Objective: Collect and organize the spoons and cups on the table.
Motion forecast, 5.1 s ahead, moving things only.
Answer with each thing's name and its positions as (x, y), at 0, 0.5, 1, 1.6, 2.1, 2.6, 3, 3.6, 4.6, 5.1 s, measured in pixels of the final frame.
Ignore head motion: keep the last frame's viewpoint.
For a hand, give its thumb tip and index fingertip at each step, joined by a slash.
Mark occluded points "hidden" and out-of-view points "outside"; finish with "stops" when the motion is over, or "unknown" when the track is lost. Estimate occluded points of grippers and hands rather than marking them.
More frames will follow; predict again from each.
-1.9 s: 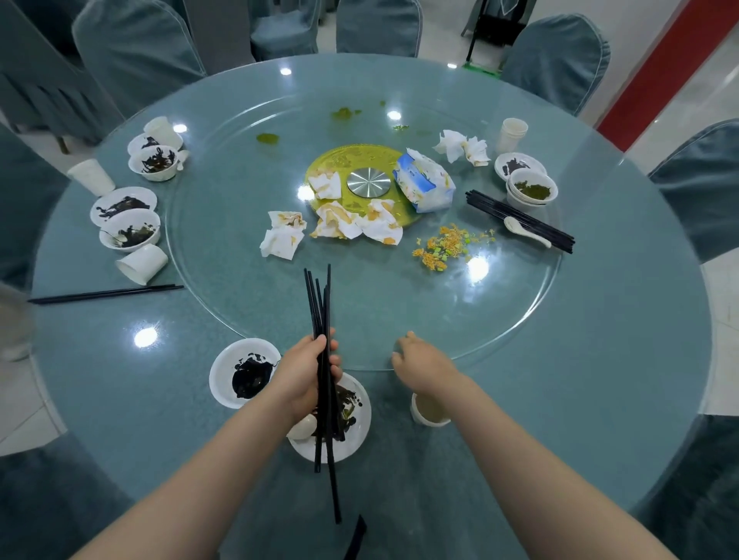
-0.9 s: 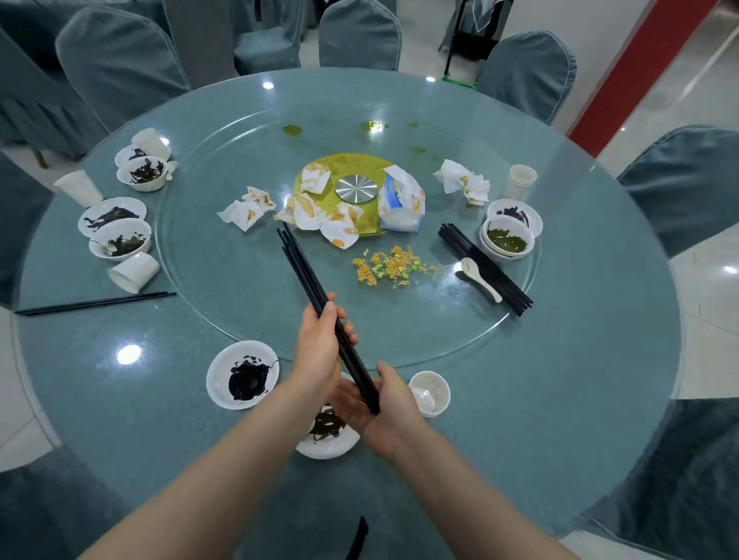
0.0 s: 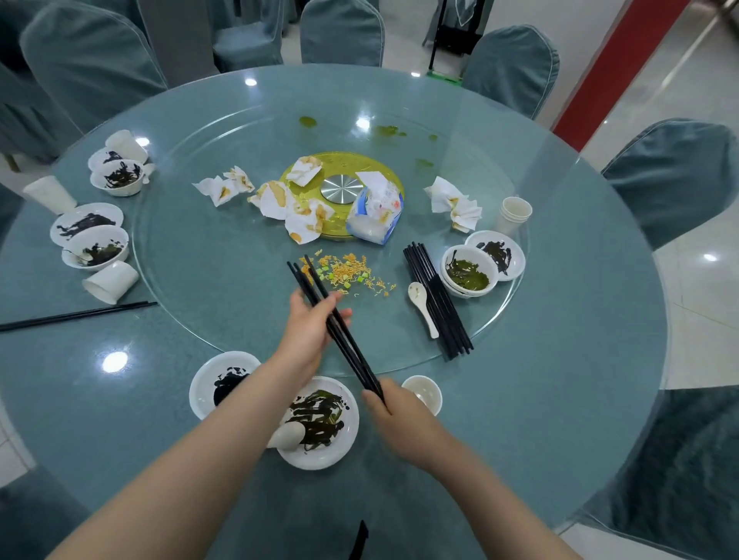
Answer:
bundle of black chopsticks: (339, 329) (342, 349) (353, 324) (337, 310) (334, 296) (314, 288) (306, 286) (308, 293) (256, 311) (256, 311)
round glass turntable: (334, 219) (334, 219) (334, 219) (326, 215) (323, 214) (314, 209) (313, 209) (316, 213) (322, 222) (322, 222)
white paper cup: (421, 395) (421, 395) (421, 395) (421, 395) (421, 395) (421, 395) (421, 395) hidden (408, 400) (416, 367)
left hand: (332, 299)/(322, 289) (291, 270)/(308, 278) (313, 303)/(312, 304) (305, 355)/(301, 323) (302, 354)/(304, 323) (300, 355)/(304, 322) (300, 359)/(304, 322) (301, 360)/(304, 323) (305, 390)/(312, 350) (295, 381)/(297, 347)
right hand: (363, 388)/(375, 406) (362, 404)/(379, 424) (379, 383)/(391, 406) (361, 351)/(366, 371) (360, 342)/(371, 356) (370, 352)/(372, 349) (370, 345)/(371, 346) (361, 336)/(381, 343) (399, 410)/(417, 367) (413, 350)/(437, 329)

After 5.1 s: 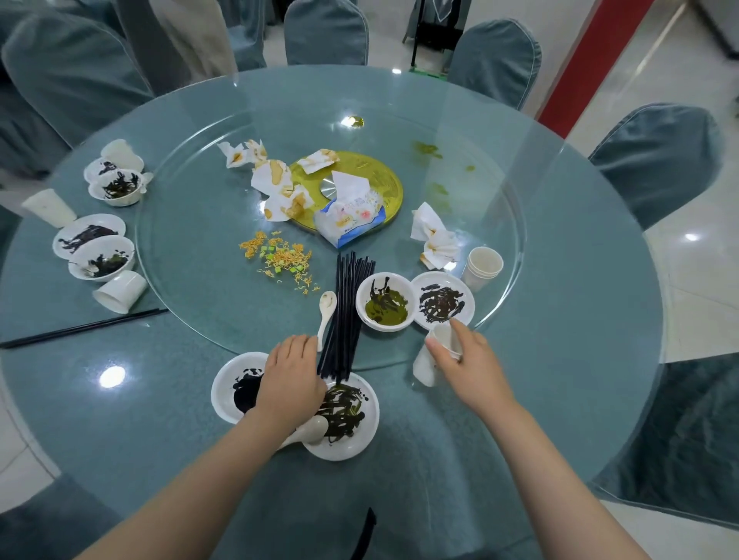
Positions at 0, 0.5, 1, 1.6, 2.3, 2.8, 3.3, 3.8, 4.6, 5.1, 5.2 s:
white paper cup: (435, 353) (468, 283) (459, 270) (443, 283) (450, 283) stops
white bowl with black sauce: (241, 387) (241, 387) (241, 387) (241, 387) (241, 387) (224, 392) (208, 402) (269, 346) (331, 304) stops
left hand: (316, 376)/(314, 343) (363, 384)/(371, 349) (349, 389)/(355, 351) (340, 389)/(345, 353) (261, 364)/(272, 360) (190, 423)/(178, 396) (176, 425)/(178, 404) (231, 355)/(235, 335) (310, 327)/(302, 303) (314, 323)/(302, 311) (316, 323)/(302, 313)
right hand: (430, 337)/(450, 317) (460, 283)/(487, 260) (447, 265)/(475, 244) (431, 285)/(460, 263) (349, 340)/(338, 338) (263, 412)/(265, 382) (243, 405)/(241, 408) (308, 354)/(304, 364) (368, 314)/(361, 319) stops

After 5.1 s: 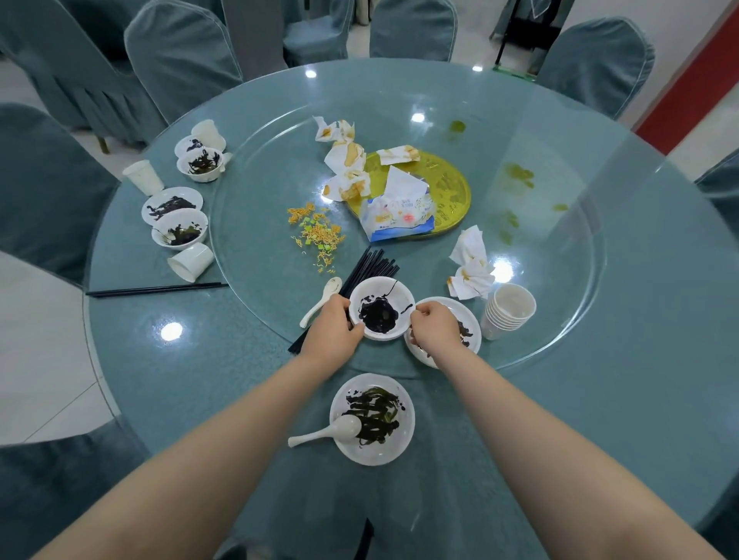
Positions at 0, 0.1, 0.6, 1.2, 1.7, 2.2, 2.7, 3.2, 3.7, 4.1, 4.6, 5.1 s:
white plate with sauce streaks: (372, 419) (372, 419) (372, 419) (372, 420) (388, 421) (447, 376) (447, 333) (443, 328) stops
white ceramic spoon: (330, 432) (330, 432) (330, 432) (340, 423) (347, 406) (358, 389) (362, 380) (364, 381) (368, 384) (366, 401) (374, 380) (363, 378)
left hand: (362, 322)/(353, 309) (364, 323)/(352, 310) (349, 367)/(350, 361) (348, 436)/(341, 397) (354, 419)/(357, 395) (370, 387)/(371, 366) (369, 388)/(373, 366) (364, 379)/(373, 362) (372, 377)/(386, 363) (371, 393)/(389, 387) (358, 389)/(355, 380) (353, 378)/(343, 376)
right hand: (418, 320)/(414, 327) (420, 318)/(415, 325) (417, 350)/(412, 360) (409, 424)/(410, 425) (428, 436)/(428, 437) (485, 404)/(481, 407) (476, 361)/(473, 366) (470, 355)/(467, 363) (422, 390)/(418, 387) (397, 389)/(389, 380) (404, 373)/(405, 377) (381, 367)/(385, 372)

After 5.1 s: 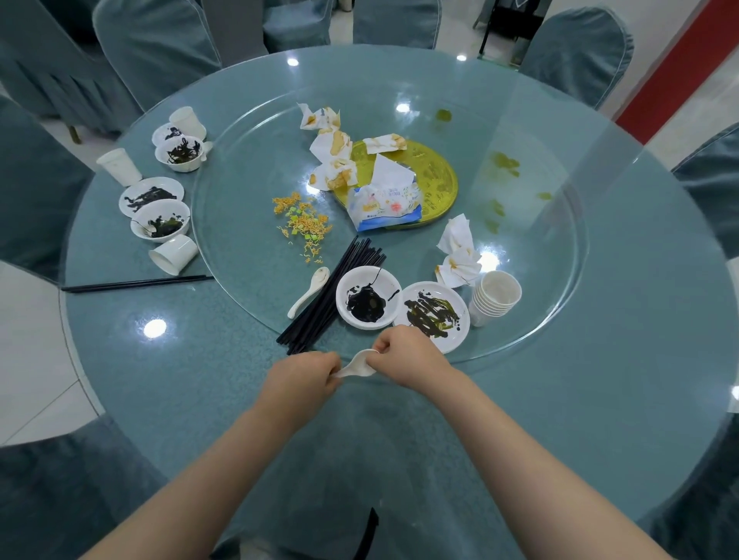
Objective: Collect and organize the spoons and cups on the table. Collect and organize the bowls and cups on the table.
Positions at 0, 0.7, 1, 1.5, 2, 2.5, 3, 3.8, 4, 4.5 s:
white ceramic spoon: (354, 367) (329, 357) (297, 309) (311, 284) stops
left hand: (345, 368)/(334, 366) (313, 365)/(305, 367) (290, 327)/(282, 327) (304, 297)/(296, 301) (310, 298)/(299, 299) (303, 298)/(287, 283) (252, 358)/(244, 338) outside outside outside
right hand: (373, 355)/(377, 360) (366, 341)/(369, 357) (371, 377)/(364, 346) (371, 375)/(363, 342) (370, 375)/(363, 342) (361, 383)/(361, 348) (319, 415)/(332, 369) outside outside outside

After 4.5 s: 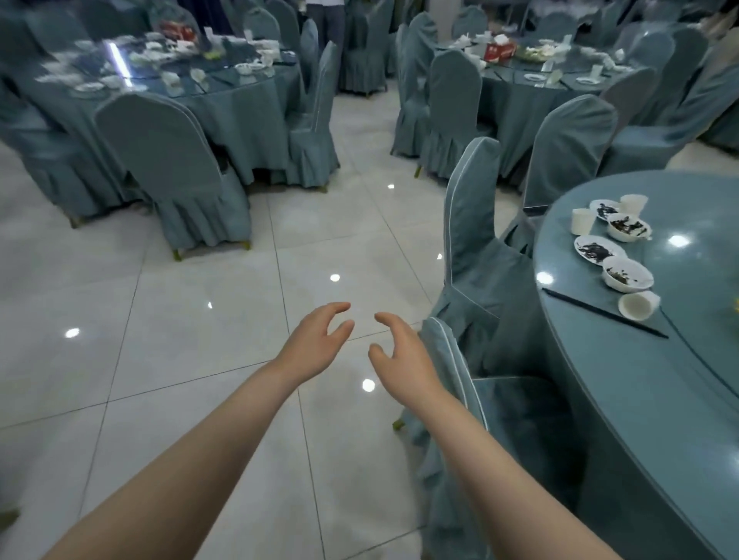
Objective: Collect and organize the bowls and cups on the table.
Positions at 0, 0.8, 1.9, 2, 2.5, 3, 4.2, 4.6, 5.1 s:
white bowl with green sauce: (628, 227) (628, 227) (628, 227) (628, 227) (628, 227) (627, 224) (618, 237) (609, 259) (596, 272)
white bowl with black and green sauce: (627, 275) (627, 275) (627, 275) (627, 275) (627, 275) (627, 275) (627, 231) (618, 247) (609, 250)
left hand: (350, 319)/(349, 302) (343, 213)/(349, 210) (491, 189)/(497, 192) (507, 192)/(513, 194) (572, 189)/(577, 192) (614, 209)/(608, 212) (628, 218)/(621, 219) (621, 238)/(609, 240) (593, 255)/(593, 249)
right hand: (375, 342)/(376, 311) (373, 229)/(379, 219) (510, 225)/(517, 222) (526, 233)/(533, 230) (587, 267)/(590, 269) (612, 277)/(602, 277) (631, 239)/(628, 244) (619, 267)/(613, 269) (609, 280)/(592, 280)

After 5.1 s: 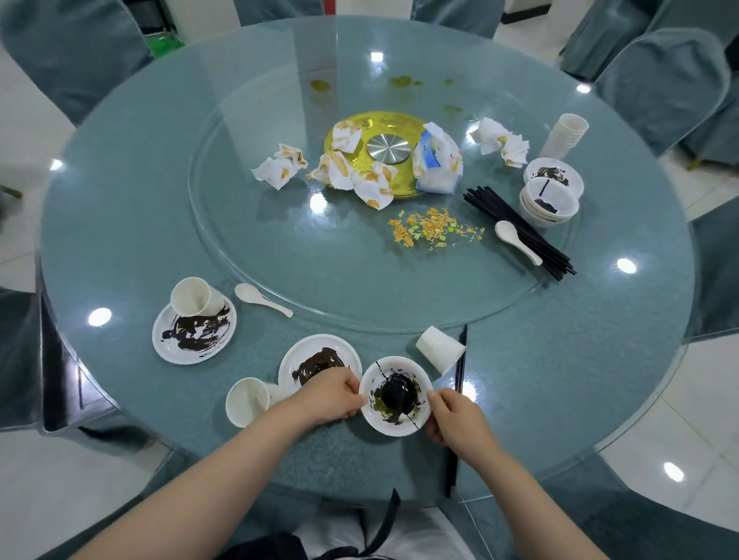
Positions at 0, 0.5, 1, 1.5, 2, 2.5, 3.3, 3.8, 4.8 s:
white paper cup: (440, 350) (441, 349) (442, 347) (388, 330) (295, 360) (302, 350) (330, 340) (337, 329) (337, 354)
white paper cup: (253, 402) (253, 402) (260, 399) (255, 399) (261, 374) (280, 363) (316, 347) (320, 336) (325, 360)
white paper cup: (196, 298) (196, 298) (196, 298) (196, 298) (196, 298) (196, 298) (197, 297) (246, 311) (308, 367)
left hand: (363, 400)/(358, 403) (347, 375)/(338, 369) (284, 398)/(276, 369) (257, 428)/(257, 370) (276, 395)/(251, 332) (296, 380)/(282, 314) (215, 308)/(177, 288) (262, 326)/(234, 282) (333, 385)/(321, 339)
right hand: (430, 393)/(431, 416) (448, 365)/(459, 360) (445, 368)/(461, 336) (387, 343)/(391, 307) (287, 368)/(294, 321) (274, 364)/(286, 326) (302, 342)/(321, 316) (322, 324)/(338, 305) (314, 362)/(327, 332)

